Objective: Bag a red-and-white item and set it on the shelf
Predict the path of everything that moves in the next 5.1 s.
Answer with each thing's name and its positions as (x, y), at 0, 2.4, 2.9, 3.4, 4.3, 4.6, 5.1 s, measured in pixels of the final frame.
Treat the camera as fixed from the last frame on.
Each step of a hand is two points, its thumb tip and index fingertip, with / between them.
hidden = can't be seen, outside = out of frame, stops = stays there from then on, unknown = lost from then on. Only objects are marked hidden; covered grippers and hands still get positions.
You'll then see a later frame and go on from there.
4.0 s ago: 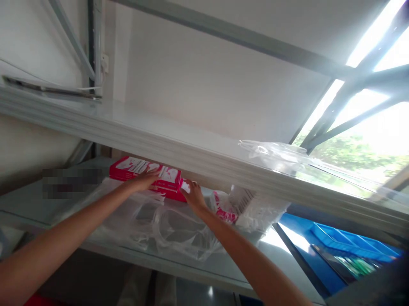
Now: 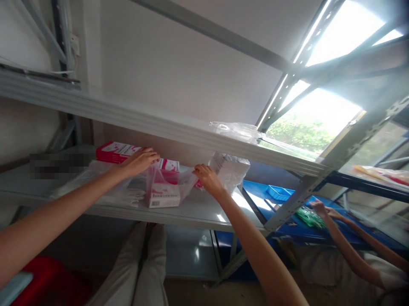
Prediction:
red-and-white box: (164, 195) (159, 197) (159, 197) (159, 197) (166, 197) (159, 198) (173, 205)
clear plastic bag: (168, 187) (156, 195) (161, 196) (171, 197) (170, 190) (164, 192) (173, 200)
left hand: (154, 161)/(157, 164) (148, 183)/(151, 186) (147, 182)/(149, 188) (159, 188)/(158, 188) (157, 165)/(156, 165) (164, 160)/(161, 163) (181, 175)/(180, 177)
right hand: (197, 175)/(193, 175) (158, 206)/(150, 187) (164, 197)/(154, 183) (165, 194)/(164, 188) (202, 173)/(200, 175) (191, 166)/(189, 167) (178, 168)/(180, 173)

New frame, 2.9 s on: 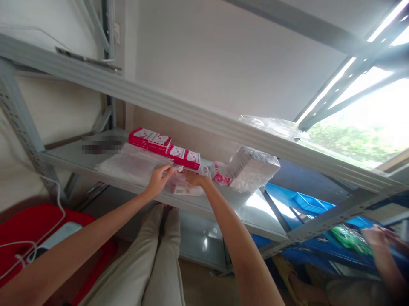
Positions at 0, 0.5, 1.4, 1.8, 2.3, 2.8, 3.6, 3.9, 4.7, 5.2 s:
red-and-white box: (185, 184) (185, 184) (190, 185) (184, 185) (197, 194) (196, 195) (194, 195) (193, 195) (195, 200) (195, 198)
clear plastic bag: (185, 183) (194, 185) (195, 179) (190, 180) (197, 188) (196, 190) (194, 191) (193, 190) (195, 196) (195, 196)
left hand: (175, 168)/(176, 174) (185, 176)/(182, 175) (185, 153)/(183, 153) (192, 149)/(188, 151) (207, 166)/(206, 168) (206, 166)/(207, 169) (209, 173)/(205, 176) (203, 174)/(208, 166) (201, 188)/(201, 171) (195, 184)/(196, 186)
right hand: (186, 184)/(177, 170) (188, 182)/(187, 176) (226, 167)/(224, 168) (217, 158)/(215, 160) (203, 158)/(205, 164) (203, 167)/(205, 172) (198, 174)/(199, 182) (201, 171)/(196, 172) (199, 174)/(196, 182) (204, 184)/(199, 188)

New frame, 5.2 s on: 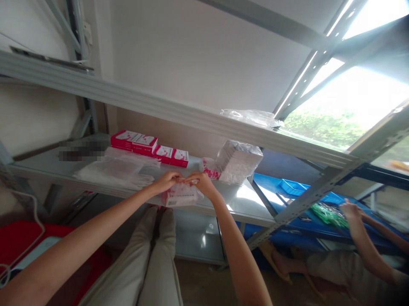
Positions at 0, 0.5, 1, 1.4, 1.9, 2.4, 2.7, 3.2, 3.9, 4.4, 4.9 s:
red-and-white box: (181, 195) (180, 192) (179, 192) (179, 191) (179, 191) (183, 194) (188, 189) (214, 166) stops
clear plastic bag: (181, 192) (180, 189) (179, 189) (180, 189) (180, 192) (183, 193) (187, 188) (214, 166) (214, 168) stops
left hand: (181, 181)/(183, 183) (181, 172)/(188, 168) (175, 170)/(178, 172) (168, 172)/(171, 175) (155, 197)/(161, 200) (178, 208)/(173, 196) (173, 200)/(179, 190) (202, 170)/(204, 161) (206, 181)/(208, 167) (202, 182)/(207, 170) (204, 184)/(209, 171)
right hand: (190, 180)/(185, 185) (191, 177)/(186, 178) (194, 184)/(188, 184) (191, 205)/(185, 206) (199, 173)/(193, 171) (199, 198)/(194, 189) (193, 199)/(195, 187) (218, 172)/(221, 166) (223, 180)/(224, 168) (221, 181)/(222, 169) (219, 182)/(221, 169)

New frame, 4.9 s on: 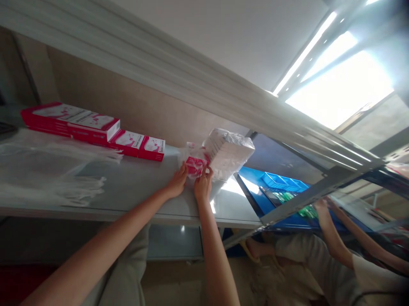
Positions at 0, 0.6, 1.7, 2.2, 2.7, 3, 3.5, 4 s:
clear plastic bag: hidden hidden (2, 173) outside outside (1, 177) (71, 211) (107, 297)
left hand: (183, 183)/(190, 167) (181, 181)/(188, 162) (107, 172)/(111, 160) unknown
right hand: (202, 180)/(205, 165) (201, 180)/(203, 167) (174, 200)/(174, 189) (174, 200)/(174, 189) (174, 201)/(174, 189) (175, 196)/(176, 186) (137, 183)/(126, 145) (171, 181)/(169, 183)

